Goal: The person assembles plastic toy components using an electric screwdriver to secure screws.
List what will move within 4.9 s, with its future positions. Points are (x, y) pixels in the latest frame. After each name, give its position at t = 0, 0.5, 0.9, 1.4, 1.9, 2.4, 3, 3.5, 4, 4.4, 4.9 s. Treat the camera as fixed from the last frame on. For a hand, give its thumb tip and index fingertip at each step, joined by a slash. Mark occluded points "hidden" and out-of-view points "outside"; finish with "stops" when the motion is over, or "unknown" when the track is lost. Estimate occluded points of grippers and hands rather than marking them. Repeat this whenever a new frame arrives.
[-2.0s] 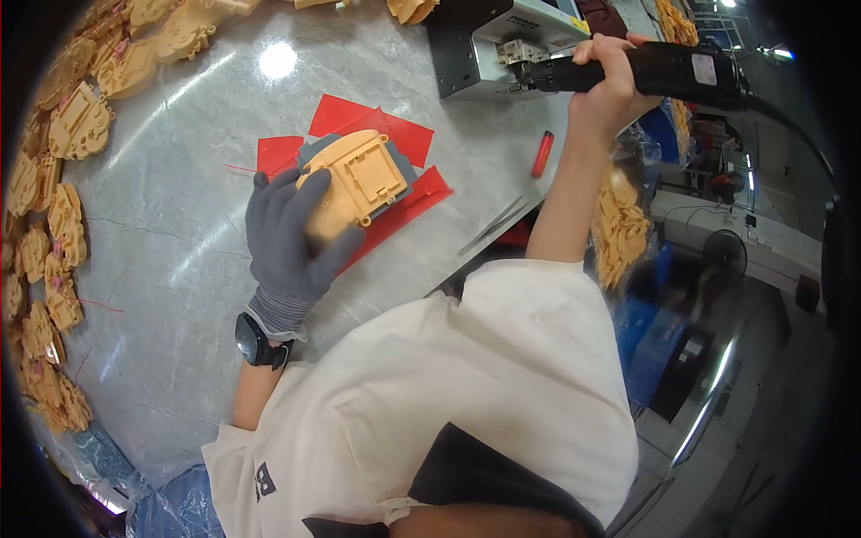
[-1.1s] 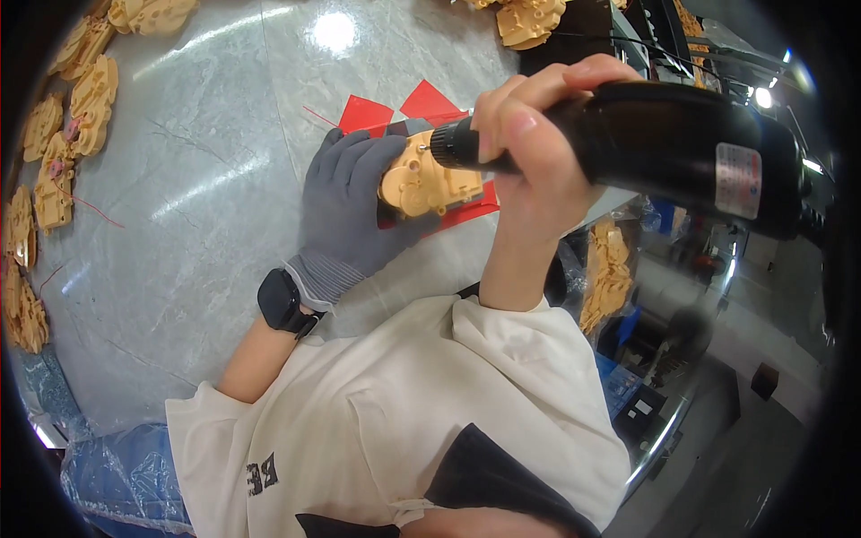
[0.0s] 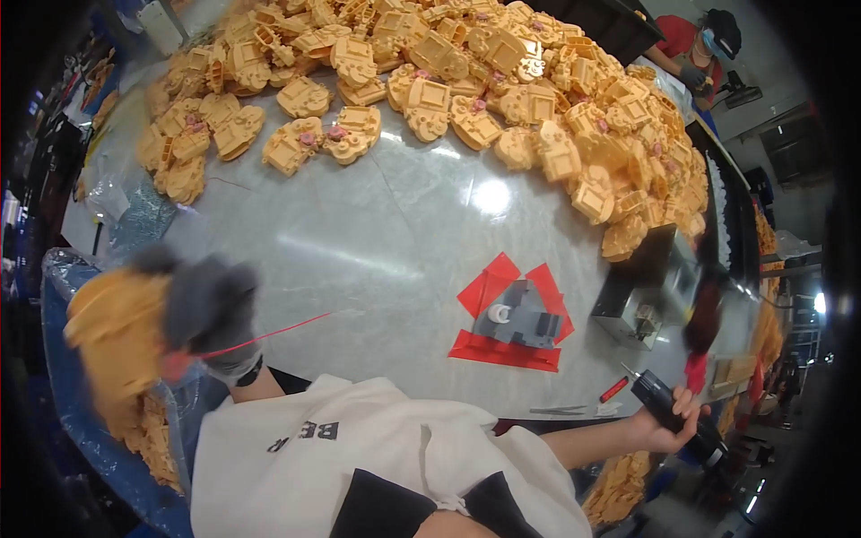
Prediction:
black electric screwdriver: (677, 417) (660, 416) (647, 419) (642, 432) (641, 430) (662, 441) (697, 350) (703, 340) (653, 384) (638, 360) (632, 376)
yellow plastic toy housing: (292, 145) (310, 148) (491, 290) (539, 324) (528, 322) (577, 320) (535, 318) (522, 318) stops
left hand: (173, 290)/(165, 274) (318, 162)/(290, 124) (468, 311)/(498, 252) (529, 347)/(560, 304) (511, 338)/(546, 286) (539, 371)/(572, 269) (521, 345)/(537, 284) (506, 345)/(524, 291) (510, 344)/(534, 294) (510, 346)/(535, 297) (504, 345)/(527, 297)
right hand: (695, 415)/(708, 404) (673, 412)/(686, 398) (660, 413)/(674, 401) (655, 424)/(668, 416) (653, 420)/(666, 412) (680, 433)/(698, 422) (677, 330)/(697, 321) (706, 315)/(717, 317) (630, 373)/(676, 336) (601, 342)/(637, 318) (603, 355)/(639, 350)

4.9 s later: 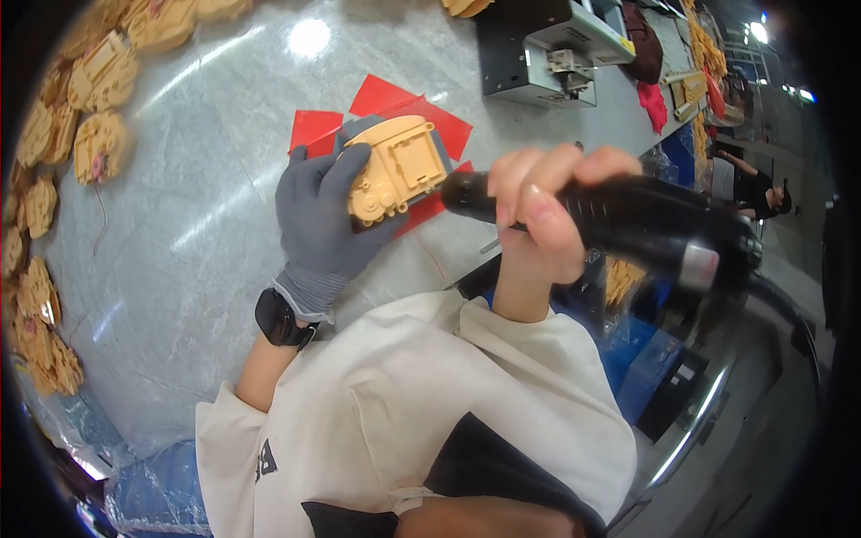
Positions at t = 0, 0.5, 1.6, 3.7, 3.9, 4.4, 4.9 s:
black electric screwdriver: (605, 218) (678, 115) (559, 237) (597, 248) (588, 246) (595, 244) (607, 223)
left hand: (390, 215)/(365, 148) (391, 213)/(362, 146) (402, 216)/(376, 142) (394, 243)/(379, 213) (386, 236)/(376, 212) (390, 233)/(383, 209) (405, 234)/(371, 175)
right hand: (534, 196)/(598, 161) (652, 83)/(677, 80) (436, 228)/(487, 158) (614, 260)/(682, 169) (615, 268)/(677, 193) (603, 265)/(669, 180) (543, 217)/(613, 105)

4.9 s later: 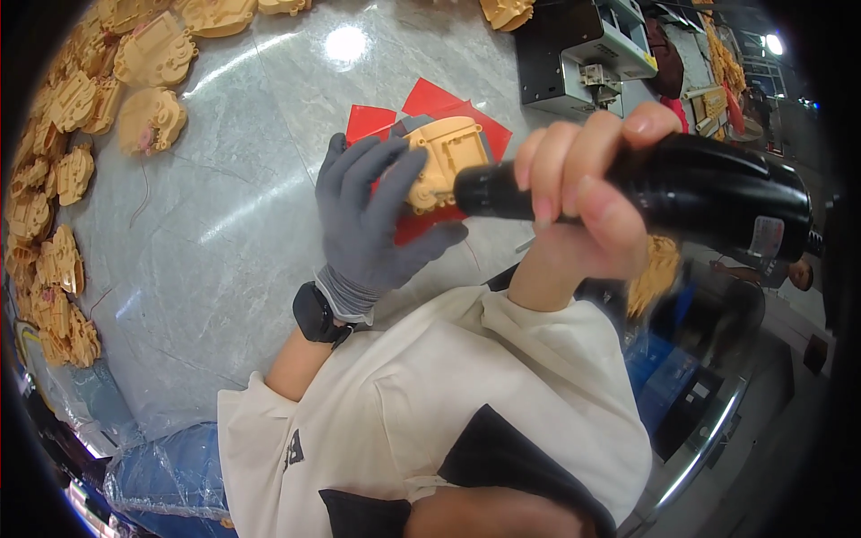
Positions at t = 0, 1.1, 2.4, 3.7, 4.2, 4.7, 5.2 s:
black electric screwdriver: (632, 192) (594, 93) (550, 46) (666, 252) (681, 265) (676, 189) (661, 185)
yellow plastic toy housing: (439, 163) (431, 166) (448, 168) (494, 165) (494, 165) outside hidden
left hand: (450, 221)/(426, 164) (437, 201)/(401, 135) (428, 186)/(394, 129) outside (559, 113)/(601, 31) (302, 340)/(162, 375) (84, 332)/(59, 363)
right hand: (583, 189)/(632, 101) (486, 90)/(517, 21) (480, 62)/(513, 31) (657, 226)/(672, 223) (685, 239)/(700, 227) (693, 190)/(699, 175) (684, 177)/(689, 161)

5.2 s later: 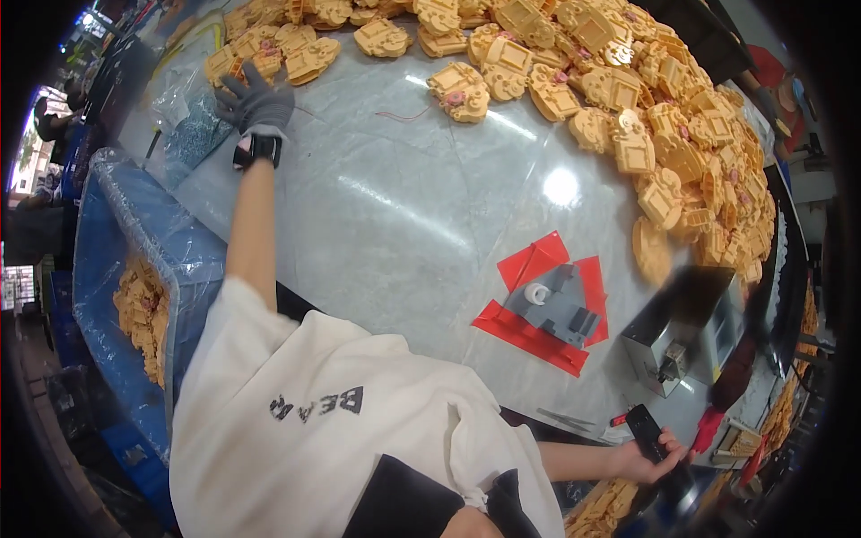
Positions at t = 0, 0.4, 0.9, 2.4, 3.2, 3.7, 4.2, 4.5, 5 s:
black electric screwdriver: (659, 455) (635, 470) (642, 466) (606, 366) (619, 462) (640, 475) (715, 435) (690, 439) (653, 414)
yellow plastic toy housing: (258, 67) (310, 118) (424, 147) (525, 340) (575, 318) (580, 314) (584, 319) (568, 308) (568, 311)
left hand: (280, 92)/(245, 68) (314, 134)/(294, 104) (403, 179)/(410, 133) (471, 346)/(500, 317) (532, 315)/(577, 319) (521, 341)/(575, 315) (534, 373)/(582, 310) (535, 337)/(572, 288) (531, 334)/(569, 293)
right hand: (679, 458)/(691, 453) (661, 467)/(667, 466) (661, 468)/(682, 456) (569, 378)/(572, 330) (638, 477)/(648, 432) (650, 478)/(676, 452) (723, 406)/(737, 409) (693, 420)/(714, 417) (643, 402)/(692, 382)

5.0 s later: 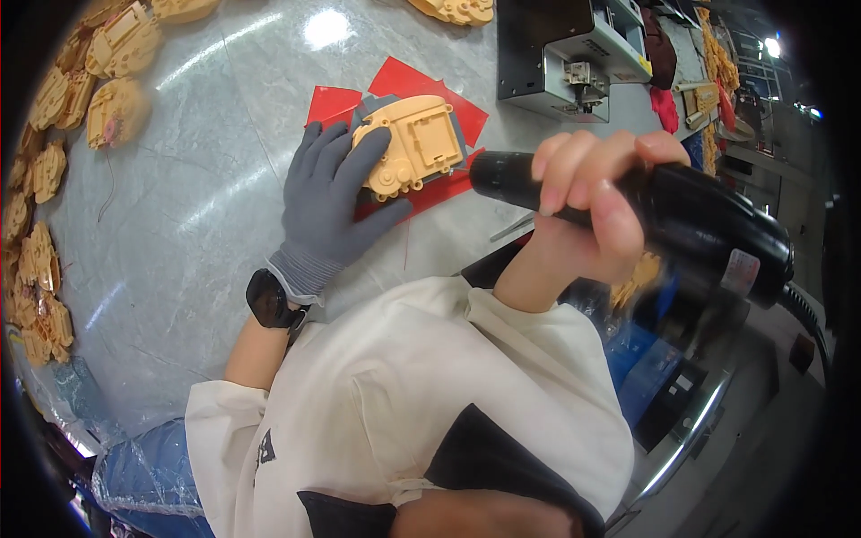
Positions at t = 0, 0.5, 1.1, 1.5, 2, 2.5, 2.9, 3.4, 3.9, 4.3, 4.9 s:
black electric screwdriver: (635, 213) (621, 214) (630, 219) (627, 216) (624, 210) (621, 202) (617, 197) (611, 182) (696, 117) (612, 278) (550, 229)
left hand: (402, 202)/(387, 131) (448, 185)/(418, 111) (450, 175)/(421, 113) (452, 169)/(422, 112) (442, 174)/(431, 104) (448, 176)/(432, 104) (444, 177)/(433, 105) (404, 194)/(382, 121) (398, 193)/(382, 121) (378, 167)/(378, 119) (380, 164)/(382, 122)
right hand: (607, 201)/(662, 130) (587, 203)/(645, 152) (598, 209)/(656, 159) (590, 208)/(645, 158) (586, 204)/(644, 153) (575, 192)/(632, 140) (564, 180)/(619, 133) (524, 165)/(587, 111) (691, 94)/(715, 90) (592, 291)/(680, 234) (489, 225)/(563, 143)

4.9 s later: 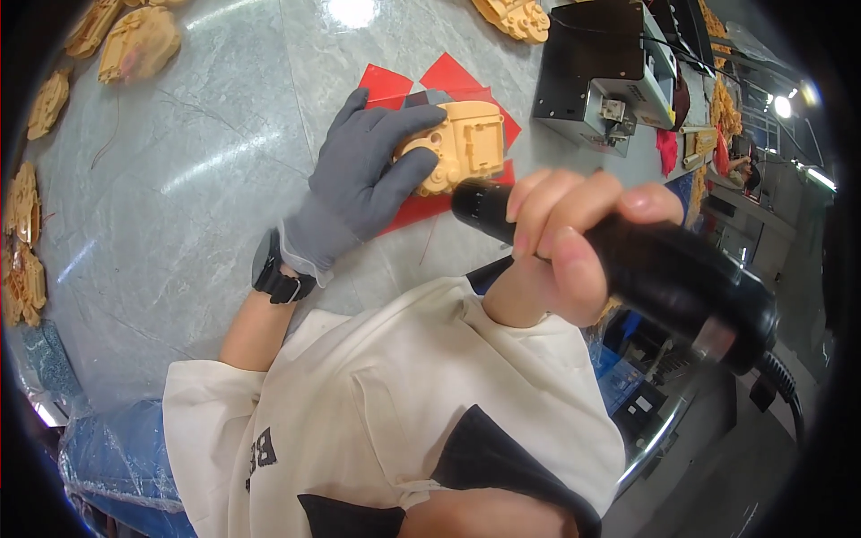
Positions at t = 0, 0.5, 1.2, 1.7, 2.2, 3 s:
black electric screwdriver: (619, 258) (602, 244) (708, 167) (690, 201) (649, 131) (624, 129)
left hand: (425, 159)/(434, 118) (433, 151)/(443, 111) (413, 146)/(413, 96) (420, 145)/(412, 88) (419, 146)/(412, 85) (413, 145)/(395, 91)
right hand: (559, 244)/(648, 196) (535, 236)/(627, 200) (698, 143)/(722, 147) (626, 152)/(693, 95) (572, 90)/(624, 41) (584, 92)/(627, 39)

